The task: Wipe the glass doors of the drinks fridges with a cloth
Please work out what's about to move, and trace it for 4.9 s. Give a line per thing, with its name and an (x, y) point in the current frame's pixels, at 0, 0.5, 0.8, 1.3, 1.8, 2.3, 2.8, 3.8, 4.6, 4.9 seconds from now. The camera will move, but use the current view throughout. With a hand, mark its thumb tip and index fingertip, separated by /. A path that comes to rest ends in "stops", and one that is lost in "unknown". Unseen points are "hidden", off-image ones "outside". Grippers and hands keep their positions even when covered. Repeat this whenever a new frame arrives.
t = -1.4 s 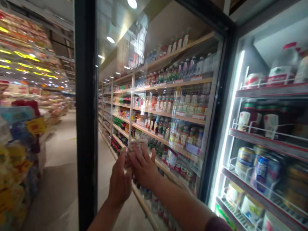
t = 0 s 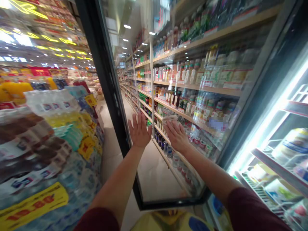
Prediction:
beige wiping cloth: (170, 122) (178, 110) (175, 123) (193, 115) (208, 109) (220, 108) (224, 110) (199, 127) (186, 114) (182, 112)
left hand: (151, 125)/(143, 115) (151, 126)/(142, 115) (151, 127)/(142, 116) (152, 129)/(141, 117) (152, 130)/(141, 117) stops
right hand: (170, 130)/(164, 121) (176, 125)/(170, 114) (177, 131)/(170, 121) (191, 128)/(185, 118) (199, 125)/(197, 114) (209, 123)/(209, 111) (213, 124)/(215, 112) (197, 133)/(192, 122) (183, 132)/(175, 121) (181, 131)/(173, 121)

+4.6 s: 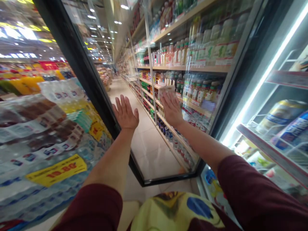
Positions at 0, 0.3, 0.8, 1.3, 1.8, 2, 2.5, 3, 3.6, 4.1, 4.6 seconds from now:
beige wiping cloth: (167, 92) (163, 91) (164, 88) (153, 103) (156, 114) (164, 92) (165, 89) (160, 93) (148, 94) (150, 63) (168, 62)
right hand: (165, 109)/(158, 100) (163, 108)/(156, 99) (163, 107)/(155, 97) (156, 117)/(147, 109) (162, 121)/(152, 116) (165, 110)/(157, 101) (165, 110)/(157, 100) (160, 113)/(152, 104) (153, 106)/(142, 97) (152, 87)/(142, 73) (164, 87)/(157, 73)

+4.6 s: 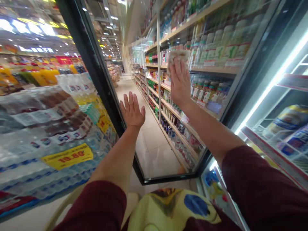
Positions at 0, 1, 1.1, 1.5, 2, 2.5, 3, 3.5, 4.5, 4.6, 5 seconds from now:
beige wiping cloth: (178, 60) (190, 86) (193, 83) (206, 81) (221, 77) (240, 54) (201, 41) (167, 65) (143, 59) (145, 55) (158, 55)
right hand: (172, 84)/(166, 70) (186, 96)/(183, 85) (187, 95)/(184, 84) (198, 93)/(199, 80) (208, 91)/(214, 77) (223, 65)/(231, 52) (189, 63)/(190, 48) (167, 81)/(158, 67) (148, 84)/(136, 70) (149, 82)/(137, 68) (154, 80)/(147, 64)

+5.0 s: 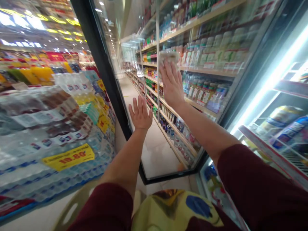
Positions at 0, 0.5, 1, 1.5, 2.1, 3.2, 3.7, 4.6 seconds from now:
beige wiping cloth: (168, 61) (183, 80) (192, 88) (192, 60) (166, 56) (197, 52) (216, 63) (221, 107)
right hand: (164, 83)/(157, 68) (176, 95)/(174, 81) (183, 95)/(185, 82) (181, 77)/(183, 61) (163, 83)/(154, 67) (186, 76)/(185, 61) (203, 81)/(207, 68) (214, 108)/(221, 104)

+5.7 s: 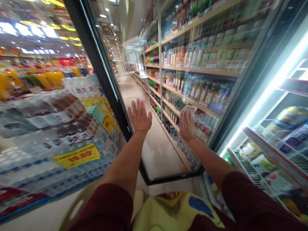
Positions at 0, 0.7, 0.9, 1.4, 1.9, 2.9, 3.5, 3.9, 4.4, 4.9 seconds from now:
beige wiping cloth: (189, 112) (174, 98) (171, 79) (160, 69) (150, 67) (196, 46) (221, 59) (246, 50) (225, 21) (183, 42)
right hand: (181, 120)/(180, 111) (168, 106)/(165, 96) (163, 99)/(162, 87) (158, 86)/(151, 73) (155, 84)/(144, 72) (185, 69)/(185, 53) (208, 71)/(215, 56) (226, 55)/(240, 42) (208, 42)/(217, 25) (174, 66)/(171, 48)

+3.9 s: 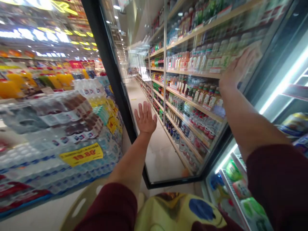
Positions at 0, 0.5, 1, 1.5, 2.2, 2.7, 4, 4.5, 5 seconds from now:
beige wiping cloth: (249, 56) (229, 31) (190, 50) (168, 74) (153, 78) (168, 85) (185, 94) (200, 83) (216, 82)
right hand: (230, 61)/(244, 49) (213, 49)/(222, 34) (180, 71)/(178, 54) (166, 89)/(160, 77) (155, 96)/(146, 87) (170, 97)/(161, 87) (185, 104)/(178, 96) (192, 100)/(190, 89) (205, 99)/(207, 86)

